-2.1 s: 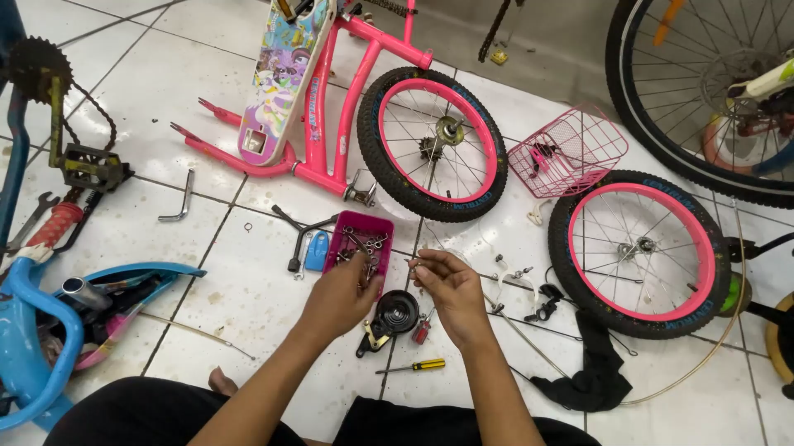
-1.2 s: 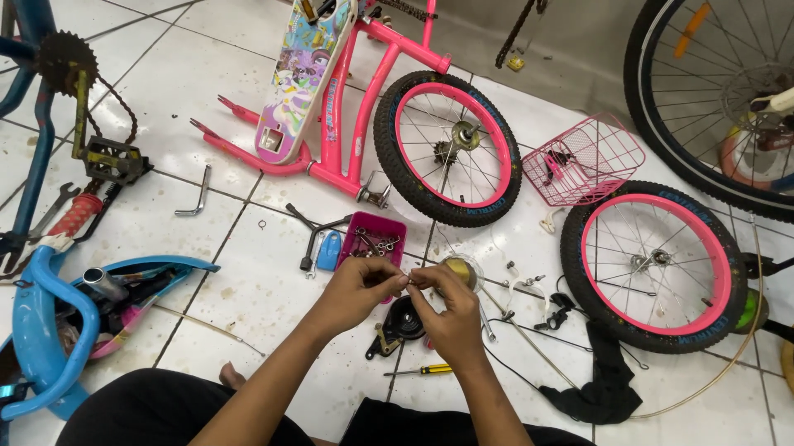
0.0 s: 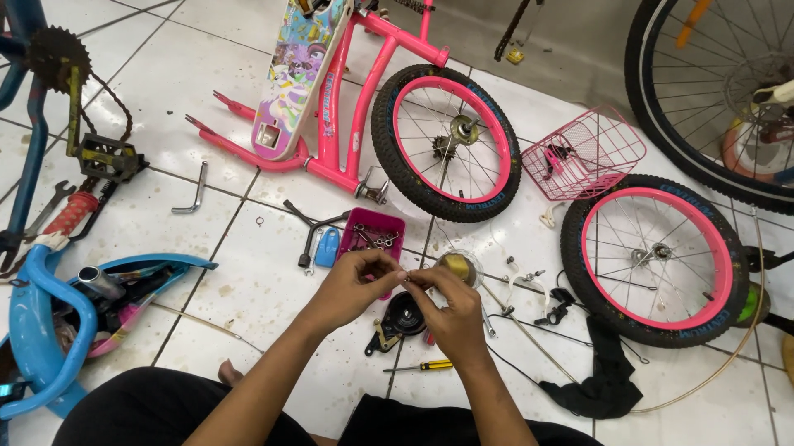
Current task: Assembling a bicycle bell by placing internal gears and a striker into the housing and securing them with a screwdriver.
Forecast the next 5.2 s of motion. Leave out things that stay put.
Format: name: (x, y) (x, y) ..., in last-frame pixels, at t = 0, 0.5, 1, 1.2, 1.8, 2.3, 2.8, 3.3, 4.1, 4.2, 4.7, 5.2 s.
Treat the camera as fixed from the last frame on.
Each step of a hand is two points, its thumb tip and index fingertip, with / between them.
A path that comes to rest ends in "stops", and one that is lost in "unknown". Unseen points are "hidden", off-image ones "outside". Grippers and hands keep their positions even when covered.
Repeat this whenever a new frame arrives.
black round housing with lever arm: (403, 315) (403, 315) (403, 315) (403, 315) (403, 315) (403, 315) (403, 315) (403, 315) (396, 318) (400, 314) (436, 300) (441, 300)
small silver screw: (404, 275) (405, 274) (404, 276) (404, 277) (405, 273) (406, 276) (405, 274) (399, 269) (394, 263) (393, 261) (389, 255) (382, 243)
left hand: (402, 278)/(401, 277) (399, 278)/(398, 284) (398, 279)/(398, 286) (402, 283)/(400, 282) (400, 277)/(399, 283) (401, 282)/(401, 283) (401, 278)/(401, 282) (395, 274)/(396, 276) (390, 271)/(391, 265) (389, 270)/(391, 263) (385, 262)/(388, 261) (375, 252)/(376, 249)
right hand: (407, 285)/(408, 278) (407, 283)/(409, 277) (406, 286)/(408, 277) (406, 286)/(406, 277) (406, 284)/(406, 275) (408, 286)/(408, 277) (406, 287)/(406, 277) (414, 282)/(426, 257) (415, 308)/(419, 297) (417, 303)/(420, 297) (462, 306)/(447, 268) (430, 308)/(440, 280)

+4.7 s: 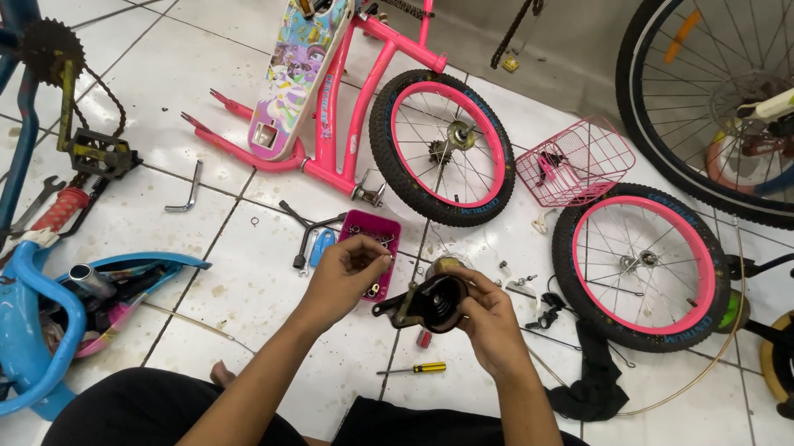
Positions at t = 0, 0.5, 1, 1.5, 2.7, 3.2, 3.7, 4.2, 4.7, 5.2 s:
small silver screw: (391, 256) (385, 245) (414, 278) (424, 294) (422, 288) (425, 292) (419, 291) stops
left hand: (387, 263)/(390, 262) (378, 253)/(378, 250) (407, 291)/(409, 282) (416, 307)/(426, 296) (414, 297)/(422, 287) (412, 302)/(424, 296) (407, 296)/(419, 294) (409, 293)/(422, 269) (411, 296)/(424, 285) (406, 296)/(417, 284)
right hand: (461, 308)/(447, 270) (430, 310)/(441, 282) (433, 303)/(443, 290) (423, 306)/(431, 294) stops

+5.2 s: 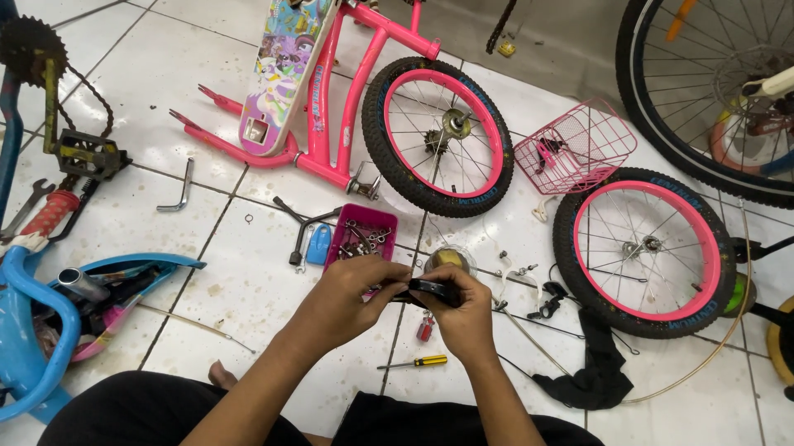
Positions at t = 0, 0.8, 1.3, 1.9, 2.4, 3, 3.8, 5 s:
black round housing with lever arm: (431, 291) (431, 292) (429, 290) (431, 292) (432, 291) (431, 292) (432, 290) (402, 301)
left hand: (398, 290)/(408, 277) (407, 279)/(409, 277) (400, 276)/(406, 263) (395, 284)/(407, 284) (392, 282)/(407, 289) (403, 280)/(407, 280) (403, 281)/(414, 280) (383, 258)/(382, 256)
right hand: (411, 296)/(420, 286) (411, 296)/(419, 287) (413, 293)/(422, 283) (412, 295)/(419, 285) (413, 297)/(421, 287) (411, 297)/(419, 286) (413, 294)/(420, 284) (387, 305)/(399, 288)

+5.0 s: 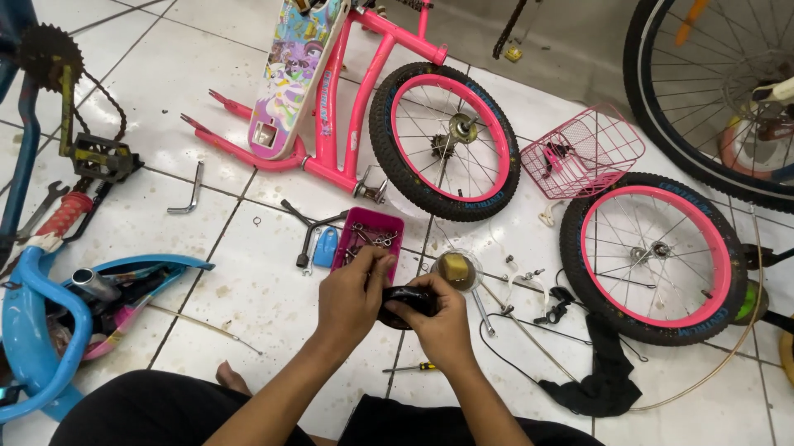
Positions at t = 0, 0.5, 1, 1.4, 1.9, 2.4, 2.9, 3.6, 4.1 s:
black round housing with lever arm: (407, 305) (405, 331) (405, 331) (390, 295) (399, 292) (396, 264) (402, 271) (402, 280) (400, 277)
small silver screw: hidden (405, 280) (412, 284) (412, 304) (412, 301) (443, 270) (428, 282) stops
left hand: (388, 262)/(387, 259) (408, 278)/(408, 278) (413, 285)/(406, 287) (376, 246)/(371, 267) (381, 299)/(389, 271) (386, 294)/(413, 235) (396, 300)/(420, 239) (378, 330)/(430, 246) (386, 319)/(424, 238)
right hand: (392, 308)/(404, 291) (402, 289)/(406, 275) (409, 282)/(402, 276) (412, 312)/(408, 303) (416, 308)/(412, 299) (445, 282)/(440, 269) (431, 292)/(426, 278) (435, 293)/(434, 269) (434, 295)/(432, 284)

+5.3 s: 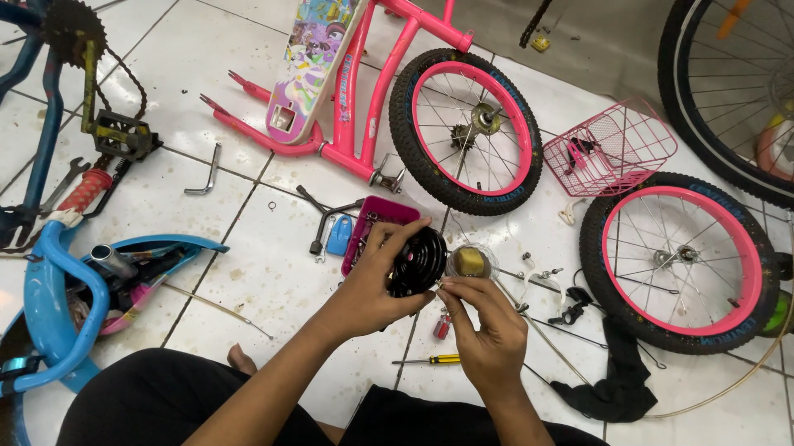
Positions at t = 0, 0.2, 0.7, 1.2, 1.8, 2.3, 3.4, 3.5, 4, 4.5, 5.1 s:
right hand: (439, 298)/(443, 286) (440, 298)/(442, 285) (442, 300)/(447, 286) (442, 302)/(445, 288) (443, 294)/(444, 285) (441, 294)/(442, 285) (439, 298)/(441, 284) (438, 296)/(441, 286) (441, 295)/(440, 283) (442, 292)/(439, 292) (445, 290)/(436, 305)

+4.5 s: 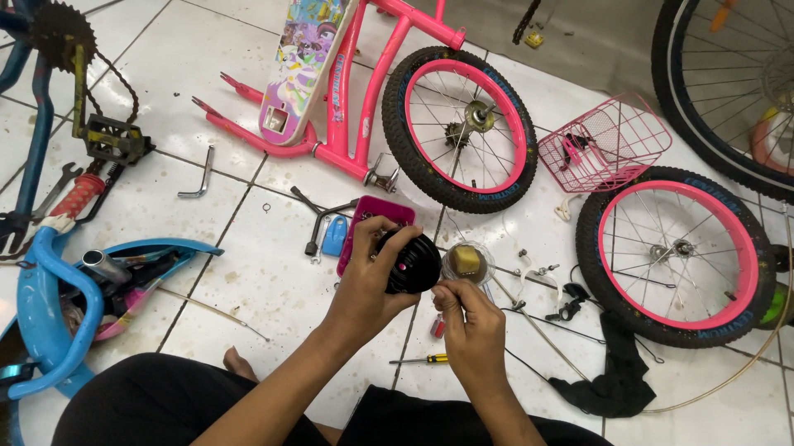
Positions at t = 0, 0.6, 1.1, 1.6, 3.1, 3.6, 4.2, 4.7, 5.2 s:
black round housing with lever arm: (411, 264) (410, 263) (407, 255) (408, 259) (407, 261) (407, 261) (398, 255) (383, 250) (386, 250)
small silver screw: (437, 286) (436, 286) (434, 281) (435, 282) (434, 284) (433, 284) (412, 266) (408, 261) (413, 263)
stubby red-handled screwdriver: (438, 326) (438, 326) (438, 326) (438, 326) (438, 326) (438, 326) (448, 302) (456, 284) (448, 290)
left hand: (412, 297)/(419, 230) (416, 302)/(416, 227) (424, 292)/(409, 218) (421, 295)/(410, 222) (414, 299)/(412, 225) (421, 295)/(410, 225) (411, 284)/(399, 222) (397, 277)/(380, 219) (402, 278)/(383, 218)
right hand: (436, 291)/(433, 291) (438, 289)/(430, 304) (436, 297)/(440, 277) (447, 296)/(441, 279) (443, 293)/(439, 284) (445, 284)/(431, 289) (437, 320)/(445, 327) (446, 297)/(446, 270) (439, 301)/(437, 276)

